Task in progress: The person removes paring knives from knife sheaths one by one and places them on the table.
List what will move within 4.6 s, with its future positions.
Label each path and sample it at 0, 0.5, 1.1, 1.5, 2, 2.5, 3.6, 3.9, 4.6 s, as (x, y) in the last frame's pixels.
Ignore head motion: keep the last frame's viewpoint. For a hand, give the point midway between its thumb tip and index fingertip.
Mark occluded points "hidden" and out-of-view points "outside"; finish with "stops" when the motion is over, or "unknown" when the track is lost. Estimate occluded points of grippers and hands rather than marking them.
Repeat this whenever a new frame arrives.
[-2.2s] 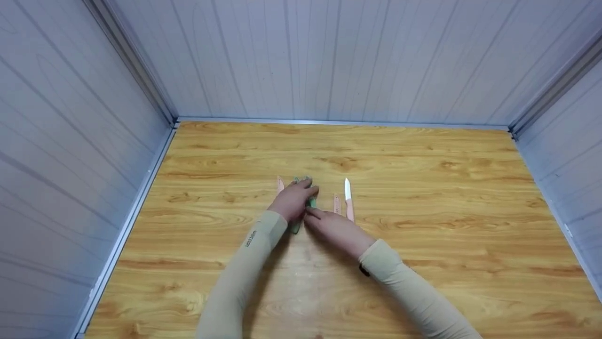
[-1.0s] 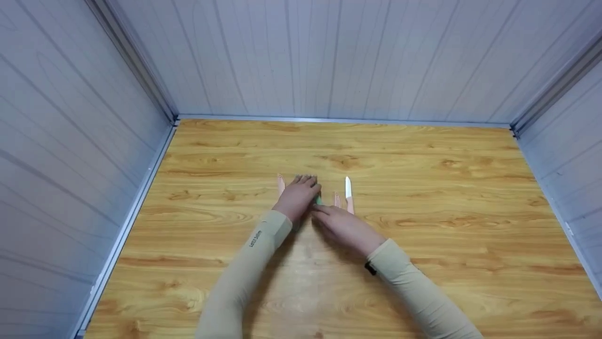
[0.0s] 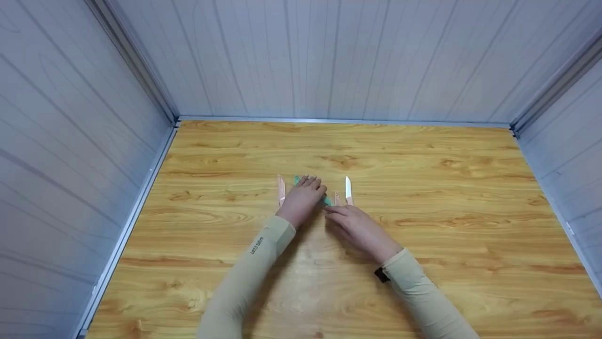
green-handled paring knife with white blade: (328, 202) (332, 203) (339, 205) (345, 205) (349, 207) (352, 211) (359, 218) (362, 220) (364, 223)
green knife sheath: (318, 192) (320, 195) (326, 200) (330, 203) (335, 206) (338, 210) (344, 217) (346, 219) (347, 222)
left hand: (316, 191) (317, 196) (326, 202) (333, 203) (341, 205) (345, 206) (346, 215) (348, 217) (350, 220)
right hand: (326, 218) (333, 218) (341, 218) (346, 214) (349, 212) (355, 212) (362, 217) (365, 219) (370, 222)

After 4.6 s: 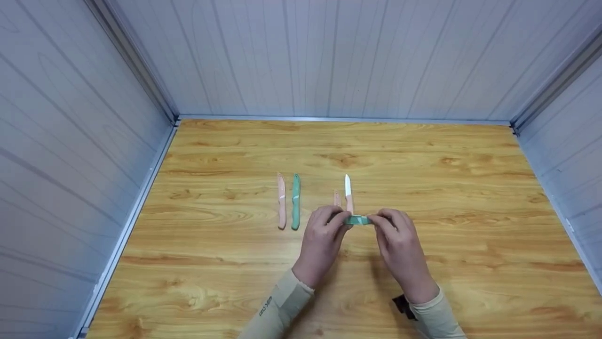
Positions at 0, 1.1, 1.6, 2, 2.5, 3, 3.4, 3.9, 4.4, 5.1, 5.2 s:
green-handled paring knife with white blade: (363, 220) (369, 219) (368, 220) (368, 221) (369, 222) (372, 222) (372, 222) (374, 223) stops
right hand: (369, 219) (374, 219) (373, 219) (373, 219) (374, 220) (377, 221) (377, 221) (378, 221) stops

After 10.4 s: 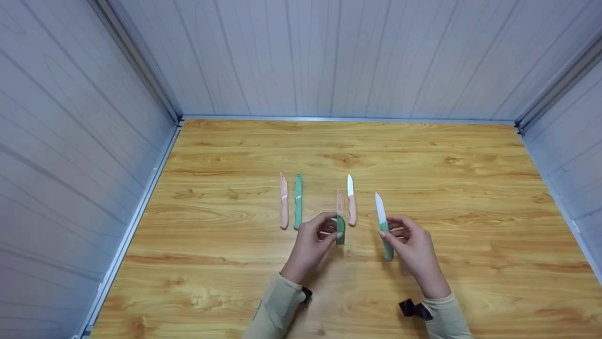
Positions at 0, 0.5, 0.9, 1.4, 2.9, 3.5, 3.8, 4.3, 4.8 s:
green-handled paring knife with white blade: (384, 226) (382, 229) (381, 229) (382, 228) (384, 212) (381, 206) (379, 206) stops
green knife sheath: (340, 229) (341, 231) (340, 230) (341, 230) (359, 207) (364, 204) stops
left hand: (338, 223) (339, 222) (338, 221) (338, 221) (356, 200) (360, 197) stops
right hand: (378, 224) (378, 226) (377, 227) (379, 227) (381, 208) (379, 202) stops

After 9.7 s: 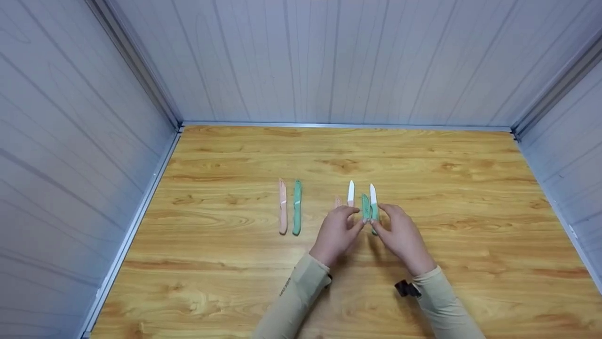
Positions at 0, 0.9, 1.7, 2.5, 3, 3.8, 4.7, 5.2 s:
left hand: (359, 214) (347, 211) (326, 206) (304, 198) (294, 193) stops
right hand: (371, 211) (358, 211) (342, 213) (322, 217) (307, 221) (295, 227) unknown

